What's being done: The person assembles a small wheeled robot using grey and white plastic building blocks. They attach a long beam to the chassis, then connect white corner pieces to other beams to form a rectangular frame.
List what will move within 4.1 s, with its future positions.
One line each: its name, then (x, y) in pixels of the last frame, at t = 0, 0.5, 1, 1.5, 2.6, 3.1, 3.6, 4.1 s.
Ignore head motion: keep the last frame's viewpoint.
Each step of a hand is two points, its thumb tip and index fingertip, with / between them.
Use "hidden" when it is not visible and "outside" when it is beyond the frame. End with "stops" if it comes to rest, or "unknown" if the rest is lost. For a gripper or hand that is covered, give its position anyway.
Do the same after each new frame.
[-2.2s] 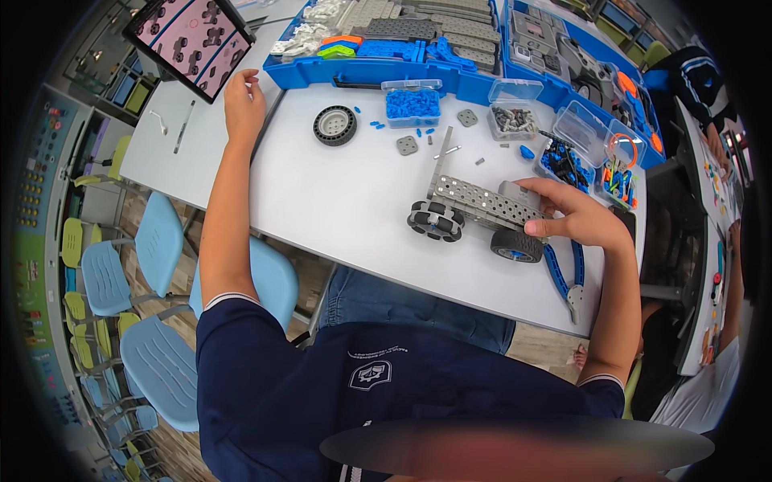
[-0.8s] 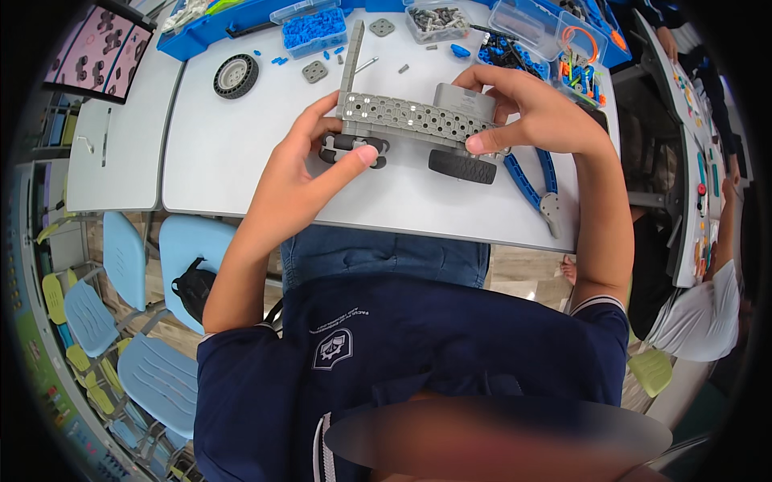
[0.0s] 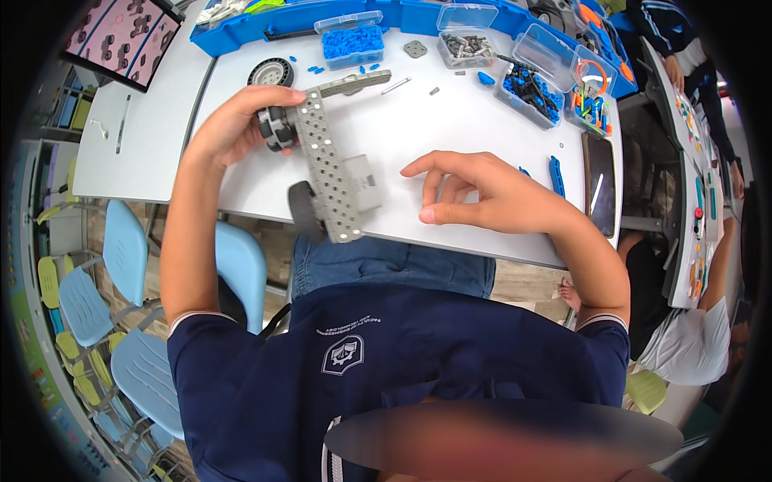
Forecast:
grey wheeled robot chassis: (327, 165) (249, 133) (241, 139) (216, 139) stops
left hand: (299, 90)/(306, 107) (254, 70)/(246, 77) (248, 80)/(238, 78) (241, 102)/(236, 86) unknown
right hand: (418, 217)/(407, 178) (415, 239)/(408, 206) (438, 218)/(423, 187) (455, 193)/(440, 163) (632, 339)/(720, 260) (652, 391)/(731, 325) outside outside

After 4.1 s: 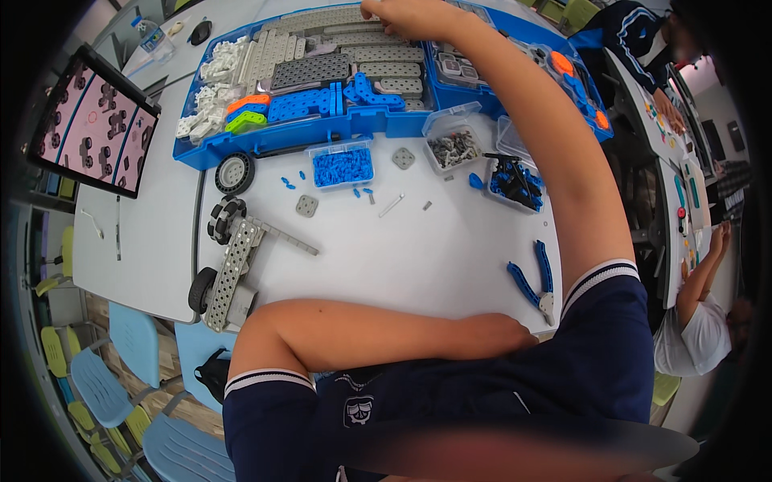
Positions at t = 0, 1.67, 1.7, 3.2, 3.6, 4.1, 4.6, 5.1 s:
right hand: (388, 31)/(371, 20) (378, 34)/(385, 31) (379, 35)/(386, 32) (333, 30)/(317, 31) (342, 34)/(314, 39) (333, 28)/(312, 38) (321, 38)/(316, 37) (321, 29)/(308, 34)

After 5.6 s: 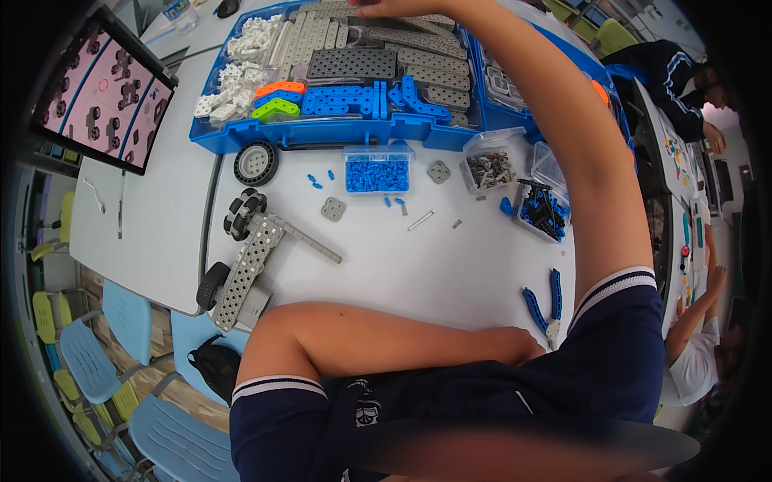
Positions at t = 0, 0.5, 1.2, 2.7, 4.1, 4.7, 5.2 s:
right hand: (353, 12)/outside (326, 26)/(320, 18) (382, 13)/(350, 23) (375, 8)/(354, 17) (372, 18)/(367, 19) (375, 14)/(358, 18) (380, 20)/(359, 29)

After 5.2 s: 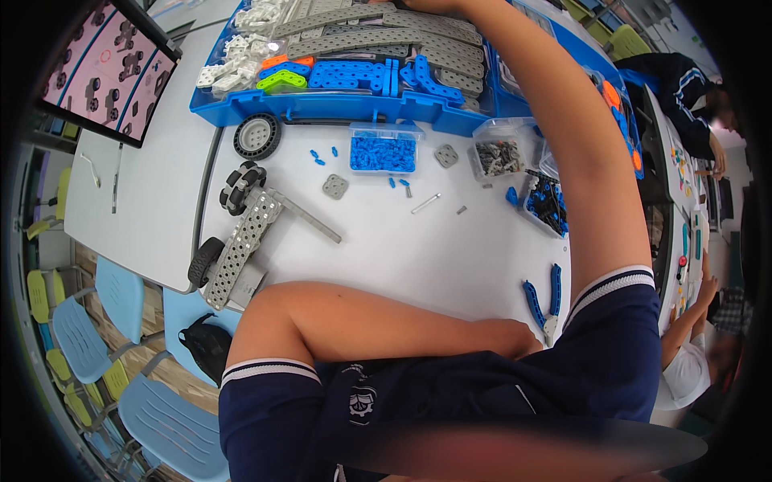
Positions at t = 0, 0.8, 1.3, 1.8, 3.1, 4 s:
left hand: (519, 378)/(527, 367) (521, 376)/(527, 366) (521, 377)/(533, 365) (525, 372)/(523, 362) (534, 362)/(525, 361) (528, 359)/(525, 358)
right hand: (395, 2)/(372, 9) (390, 3)/(360, 6) (391, 2)/(359, 6) (393, 7)/(364, 11) (320, 36)/(332, 0) (343, 28)/outside

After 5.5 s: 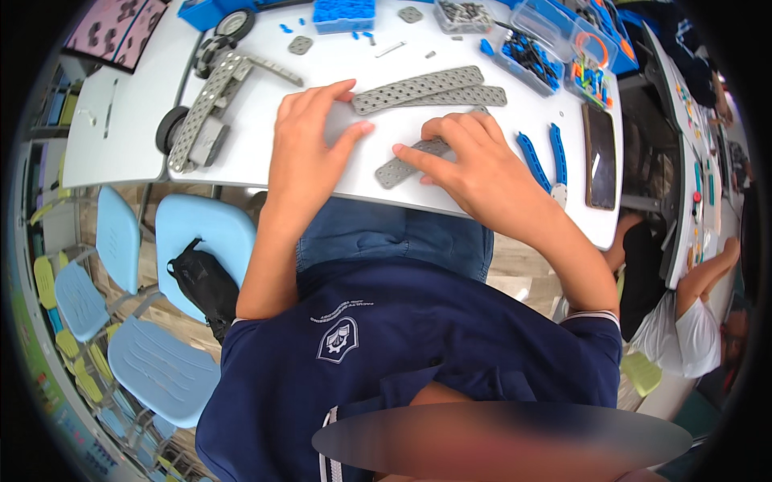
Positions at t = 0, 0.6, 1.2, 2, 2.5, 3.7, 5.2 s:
long grey perforated beam: (417, 88) (412, 75) (427, 75) (432, 73) stops
long grey perforated beam: (449, 96) (444, 94) (443, 115) stops
long grey perforated beam: (426, 149) (442, 140) stops
left hand: (365, 123)/(356, 85) (348, 100)/(341, 75) (364, 89)/(370, 61) outside outside outside (344, 80)/(340, 63)
right hand: (438, 176)/(406, 146) (441, 153)/(448, 114) (434, 169)/(444, 119) (436, 163)/(448, 119) stops

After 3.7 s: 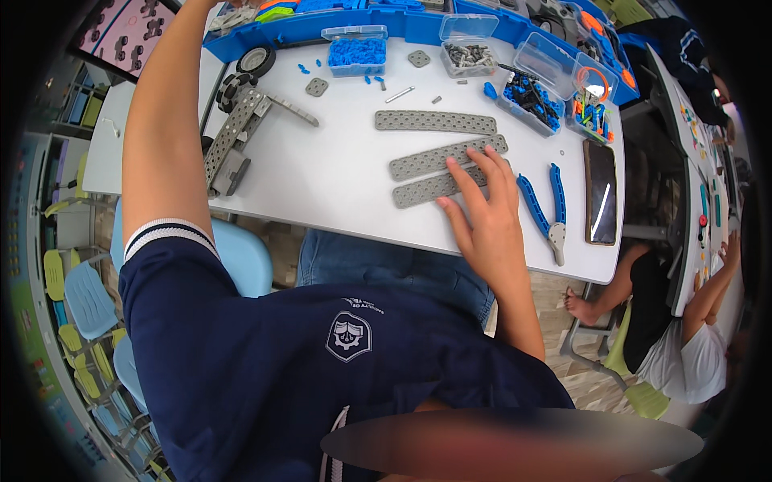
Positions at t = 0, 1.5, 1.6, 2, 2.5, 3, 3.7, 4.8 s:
white corner connector: hidden (353, 125) (354, 120) (362, 125) (347, 131) (428, 211) (493, 200) (457, 184)
white corner connector: hidden hidden hidden (365, 110) (349, 103) stops
white corner connector: hidden (366, 123) (368, 118) (380, 117) (373, 108) stops
white corner connector: hidden hidden hidden (375, 142) (379, 154) (372, 156) (362, 161) (362, 161)
left hand: (253, 3)/outside (357, 123)/(354, 105) (360, 125)/(356, 105) (369, 138)/(365, 110) (369, 136)/(363, 115) (425, 205)/(426, 194) (412, 216)/(415, 182) (420, 216)/(418, 180)
right hand: (444, 200)/(453, 162) (445, 203)/(451, 165) (445, 202)/(451, 164) (446, 198)/(453, 160) (449, 199)/(454, 161) (428, 232)/(438, 191) (495, 201)/(496, 175) (458, 194)/(463, 161)

